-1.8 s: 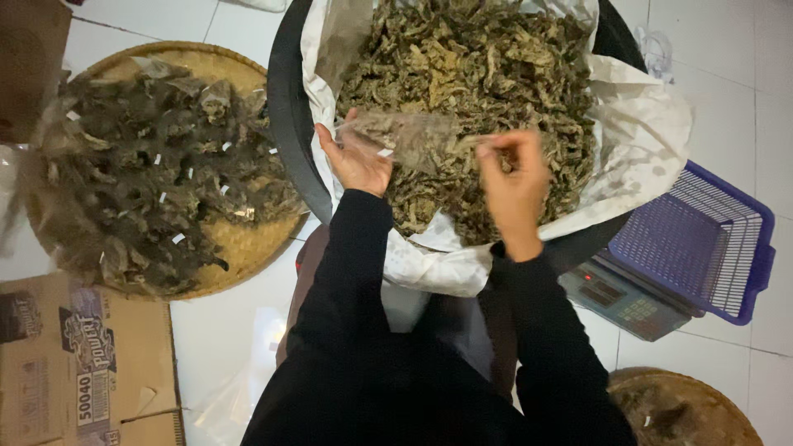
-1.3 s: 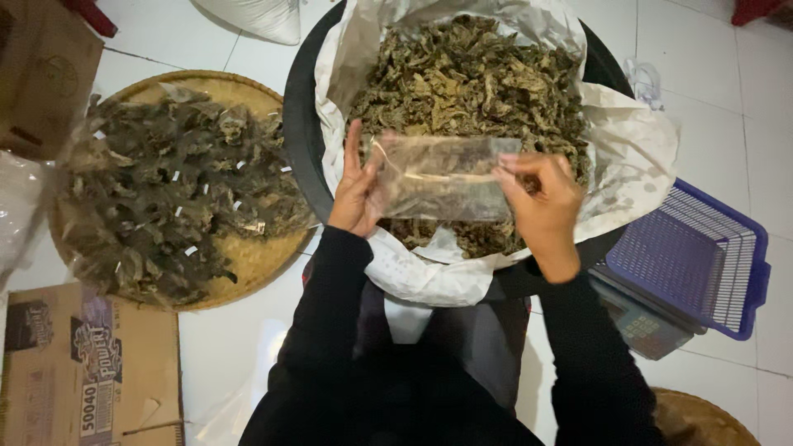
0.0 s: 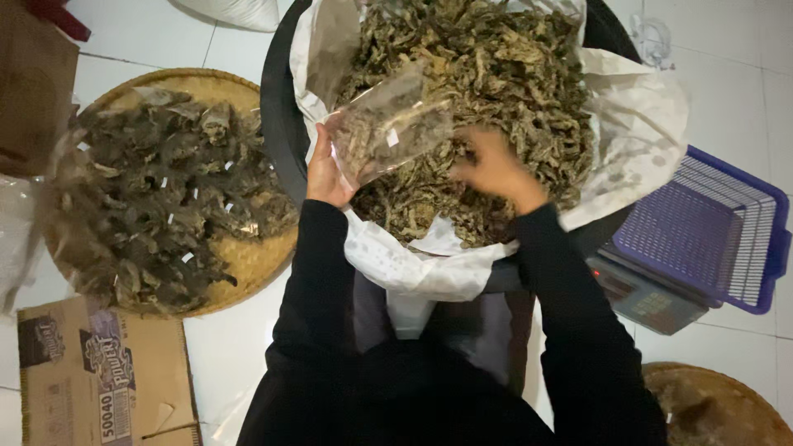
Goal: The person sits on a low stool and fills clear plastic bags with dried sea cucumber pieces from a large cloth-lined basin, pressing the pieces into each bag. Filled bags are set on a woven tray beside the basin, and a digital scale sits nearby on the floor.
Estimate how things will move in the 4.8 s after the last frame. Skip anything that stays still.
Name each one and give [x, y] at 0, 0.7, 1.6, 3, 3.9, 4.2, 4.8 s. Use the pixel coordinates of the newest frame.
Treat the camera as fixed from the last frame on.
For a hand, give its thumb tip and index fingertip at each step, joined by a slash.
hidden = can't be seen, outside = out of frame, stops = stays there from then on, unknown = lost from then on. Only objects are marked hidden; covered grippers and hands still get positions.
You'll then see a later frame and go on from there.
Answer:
clear plastic bag: [389, 126] [400, 131] [401, 127] [409, 139] [407, 125] [412, 142] [426, 147]
long dried sea cucumber piece: hidden hidden [427, 180] [492, 189] [476, 111] hidden hidden
left hand: [317, 123]/[346, 109] [324, 125]/[353, 113] [325, 125]/[350, 111] [331, 120]/[364, 107] [330, 117]/[361, 105] [344, 120]/[372, 110] [364, 128]/[394, 129]
right hand: [449, 169]/[456, 126] [429, 183]/[418, 173] [437, 188]/[435, 172] [485, 146]/[476, 109] [481, 98]/[476, 87] [457, 155]/[452, 122] [484, 133]/[489, 127]

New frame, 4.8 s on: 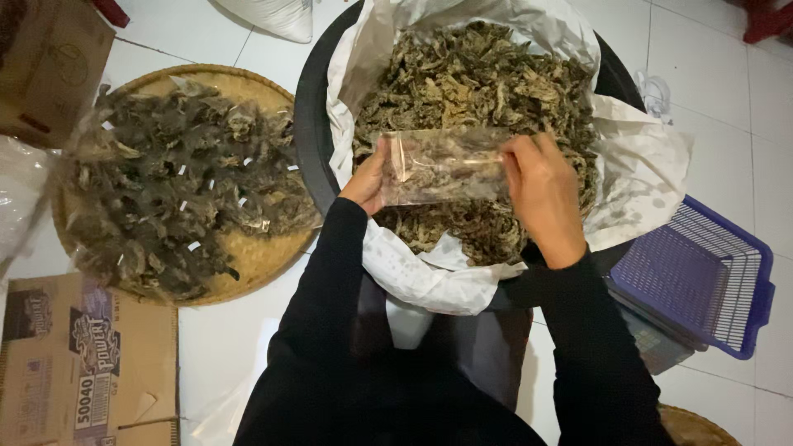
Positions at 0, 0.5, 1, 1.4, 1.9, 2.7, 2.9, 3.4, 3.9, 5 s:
clear plastic bag: [444, 166] [428, 183] [415, 129] [403, 128] [417, 131] [437, 175] [429, 177] [413, 165] [411, 132] [424, 172]
left hand: [384, 141]/[411, 146] [406, 170]/[412, 160] [362, 136]/[378, 132] [356, 139]/[371, 129] [365, 139]/[380, 132] [399, 165]/[401, 153] [402, 167]/[403, 153] [391, 160]/[397, 148] [369, 147]/[377, 140] [397, 165]/[391, 149]
right hand: [503, 158]/[508, 153] [462, 196]/[439, 167] [494, 143]/[493, 128] [440, 216]/[430, 196] [479, 195]/[477, 172] [486, 177]/[479, 151] [467, 178]/[454, 152] [439, 150]/[427, 134] [469, 166]/[465, 151] [467, 169]/[464, 152]

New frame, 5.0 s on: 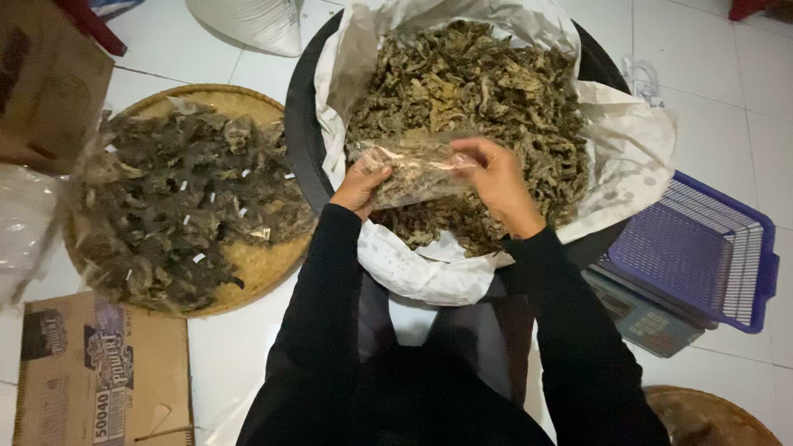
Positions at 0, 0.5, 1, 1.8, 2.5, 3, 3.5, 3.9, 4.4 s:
clear plastic bag: [416, 170] [415, 167] [405, 173] [384, 133] [411, 146] [419, 164] [427, 171] [428, 176] [411, 161]
dried sea cucumber piece: hidden hidden hidden hidden [508, 135] [483, 138] [484, 166] hidden hidden
left hand: [391, 166]/[384, 152] [392, 172]/[392, 153] [387, 174]/[387, 156] [351, 147]/[359, 141] [374, 156]/[378, 148] [394, 165]/[383, 152] [398, 168]/[387, 155] [399, 166]/[384, 159] [376, 155]/[374, 152]
right hand: [457, 163]/[453, 147] [452, 144]/[443, 131] [429, 151]/[425, 141] [420, 235]/[416, 205] [513, 134]/[516, 124] [472, 142]/[473, 130] [478, 151]/[494, 140] [469, 173]/[468, 168] [457, 144]/[460, 131]

